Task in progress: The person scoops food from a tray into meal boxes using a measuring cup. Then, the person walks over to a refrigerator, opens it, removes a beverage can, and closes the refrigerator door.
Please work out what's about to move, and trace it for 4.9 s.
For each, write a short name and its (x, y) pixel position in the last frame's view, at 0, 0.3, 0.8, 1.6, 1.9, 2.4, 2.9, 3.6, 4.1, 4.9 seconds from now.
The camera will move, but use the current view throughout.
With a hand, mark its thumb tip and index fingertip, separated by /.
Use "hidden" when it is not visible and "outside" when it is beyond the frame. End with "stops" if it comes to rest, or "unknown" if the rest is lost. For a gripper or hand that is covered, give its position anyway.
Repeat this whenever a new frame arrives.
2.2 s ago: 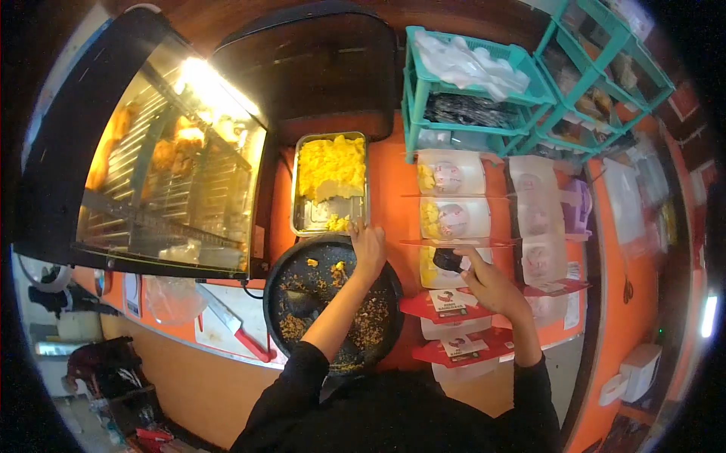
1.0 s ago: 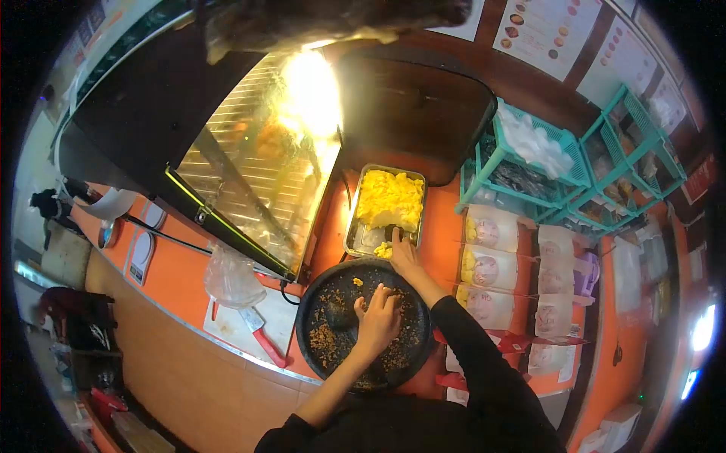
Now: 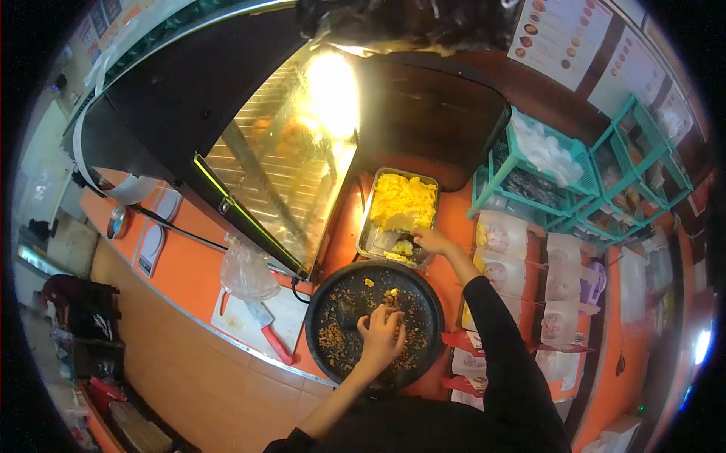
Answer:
black measuring cup: (405, 238) (392, 248) (415, 248) (411, 257) (411, 256) (413, 236) (486, 341) (476, 346) (493, 349) (416, 229)
left hand: (401, 329)/(401, 315) (405, 332)/(406, 320) (421, 330)/(425, 319) (426, 336)/(428, 327) (427, 337)/(429, 327) (429, 341)/(432, 332) (460, 362)/(475, 341) (446, 361)/(459, 346) (448, 376)/(451, 362) (425, 379)/(436, 368)
right hand: (411, 241)/(406, 233) (406, 249)/(388, 239) (427, 253)/(418, 241) (421, 266)/(416, 249) (417, 265)/(421, 253) (415, 232)/(424, 240) (495, 336)/(498, 343) (480, 362)/(483, 341) (508, 356)/(503, 343) (414, 246)/(423, 222)

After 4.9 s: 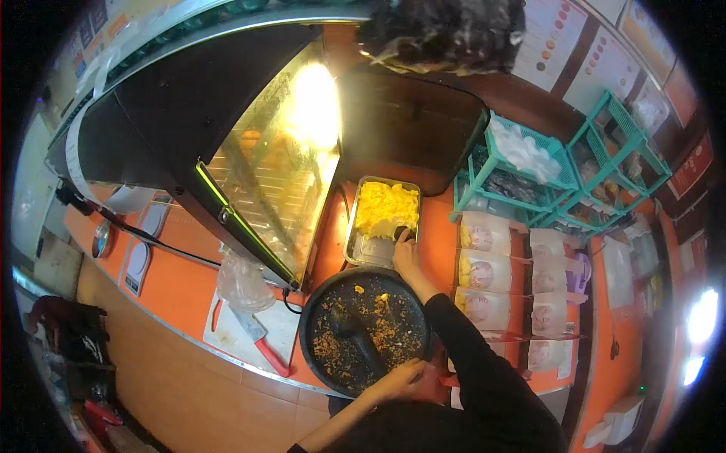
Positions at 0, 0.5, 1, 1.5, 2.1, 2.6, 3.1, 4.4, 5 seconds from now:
black measuring cup: (402, 234) (400, 248) (399, 259) (433, 270) (472, 388) (458, 399) (462, 399) (397, 222) (399, 259)
left hand: (424, 379)/(433, 367) (426, 386)/(435, 374) (432, 384)/(444, 371) (443, 402)/(460, 385) (449, 387)/(461, 376) (443, 388)/(455, 377) (435, 393)/(445, 381) (417, 388)/(413, 386) (418, 391)/(416, 388)
right hand: (400, 251)/(408, 227) (407, 256)/(403, 242) (406, 256)/(403, 251) (449, 267)/(447, 275) (476, 397)/(476, 389) (467, 407)/(465, 395) (470, 410)/(468, 397) (399, 246)/(398, 216) (410, 258)/(404, 249)

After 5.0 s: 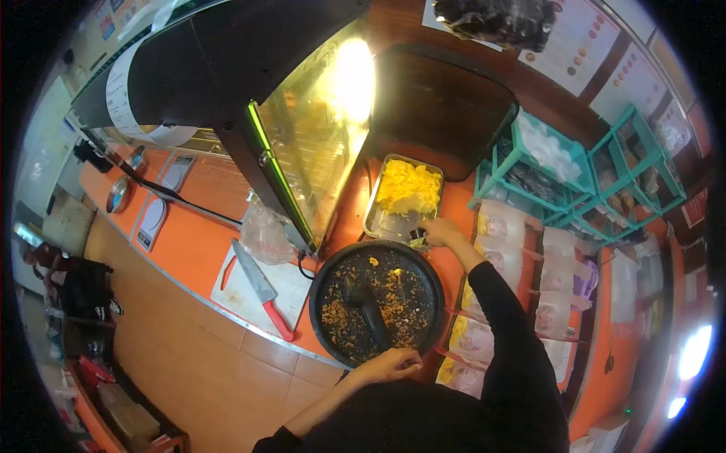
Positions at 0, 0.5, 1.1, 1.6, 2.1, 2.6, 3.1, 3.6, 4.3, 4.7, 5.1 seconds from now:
black measuring cup: (416, 237) (416, 237) (414, 199) (405, 219) (412, 217) (416, 236) (417, 238) (414, 220) (416, 220) (507, 218) (594, 250)
left hand: (420, 368)/(418, 365) (421, 370)/(422, 366) (421, 365)/(423, 360) (420, 366)/(422, 360) (417, 366)/(420, 361) (417, 365)/(420, 360) (419, 365)/(422, 359) (418, 368)/(421, 362) (410, 386)/(415, 381) (454, 330)/(455, 330) (573, 286)/(582, 262)
right hand: (427, 237)/(422, 228) (424, 239)/(421, 236) (418, 220)/(421, 196) (415, 232)/(406, 216) (424, 221)/(417, 207) (429, 248)/(422, 229) (428, 239)/(419, 228) (425, 214)/(429, 219) (429, 216)/(434, 222) (524, 217)/(523, 224) (603, 246)/(610, 254)

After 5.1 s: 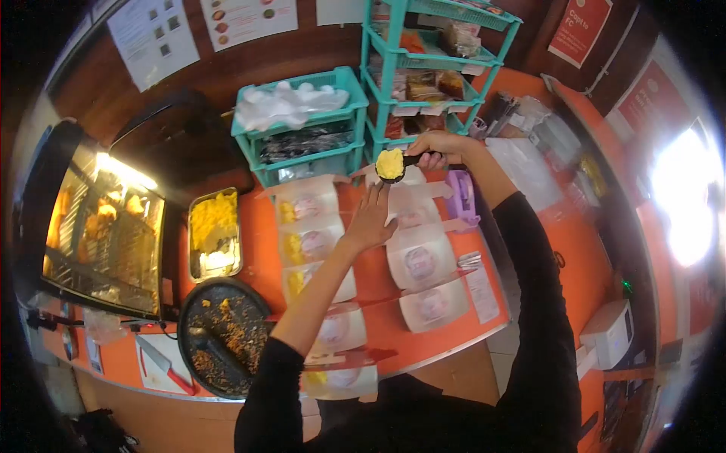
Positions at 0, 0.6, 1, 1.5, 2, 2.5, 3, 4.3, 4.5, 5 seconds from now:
black measuring cup: (390, 165) (384, 183) (375, 181) (376, 185) (374, 173) (204, 237) (208, 244) (224, 253) (226, 262) (229, 265)
left hand: (396, 221)/(389, 188) (401, 240)/(403, 223) (401, 235)/(403, 219) (402, 234)/(402, 219) (393, 231)/(385, 214) (284, 344)/(282, 329) (230, 383)/(234, 373) (244, 383)/(248, 373) stops
right hand: (404, 152)/(421, 155) (390, 179)/(390, 181) (388, 189)/(380, 175) (388, 186)/(379, 181) (384, 166)/(378, 164) (213, 243)/(204, 227) (218, 253)/(207, 235) (230, 252)/(229, 247) (230, 260)/(233, 254) (228, 256)/(234, 256)

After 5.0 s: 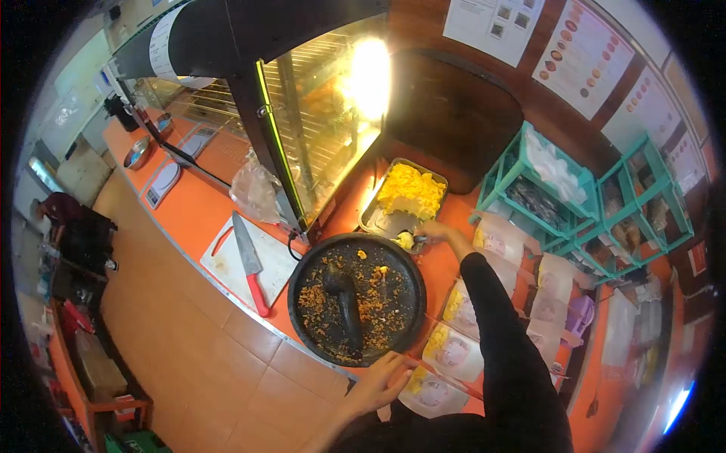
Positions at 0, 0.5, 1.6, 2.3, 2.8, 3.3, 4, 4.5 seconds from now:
black measuring cup: (406, 240) (427, 205) (543, 303) (545, 303) (559, 306) (438, 215) (389, 218) (393, 228)
left hand: (410, 373)/(414, 364) (424, 368)/(426, 359) (534, 356)/(538, 349) (531, 356)/(534, 349) (542, 355)/(552, 337) (422, 360)/(432, 343) (324, 345)/(324, 337) (337, 327)/(337, 327)
right hand: (413, 233)/(416, 237) (440, 201)/(447, 208) (548, 308)/(545, 310) (550, 312)/(548, 303) (569, 307)/(565, 308) (450, 219)/(447, 209) (401, 227)/(394, 206) (402, 231)/(400, 224)

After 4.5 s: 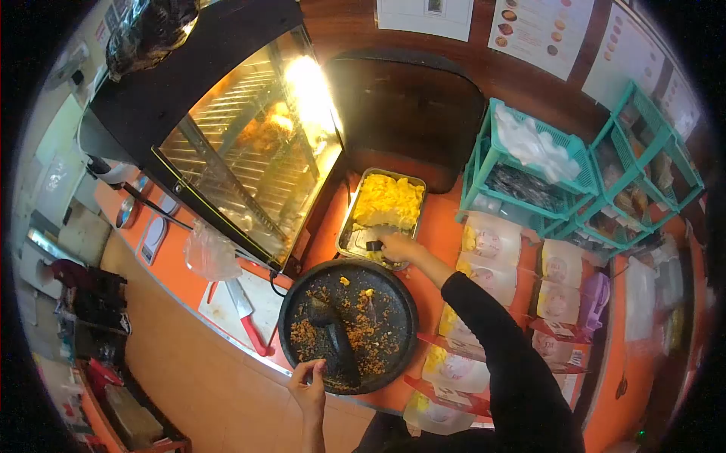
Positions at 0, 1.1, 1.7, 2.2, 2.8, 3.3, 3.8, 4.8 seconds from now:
black measuring cup: (373, 246) (548, 279) (552, 298) (438, 230) (363, 219) (367, 243) (369, 250) (361, 248)
left hand: (321, 364)/(322, 364) (389, 305)/(387, 304) (387, 284)/(384, 284) (329, 321)/(325, 315) (278, 370)/(276, 364) (279, 365)/(277, 361) (283, 368)/(281, 364) (293, 377)/(292, 373)
right hand: (382, 248)/(380, 240) (567, 278)/(561, 281) (558, 308)/(557, 296) (455, 235)/(449, 230) (375, 232)/(367, 210) (377, 248)/(368, 229) (378, 253)/(367, 243) (376, 252)/(367, 240)

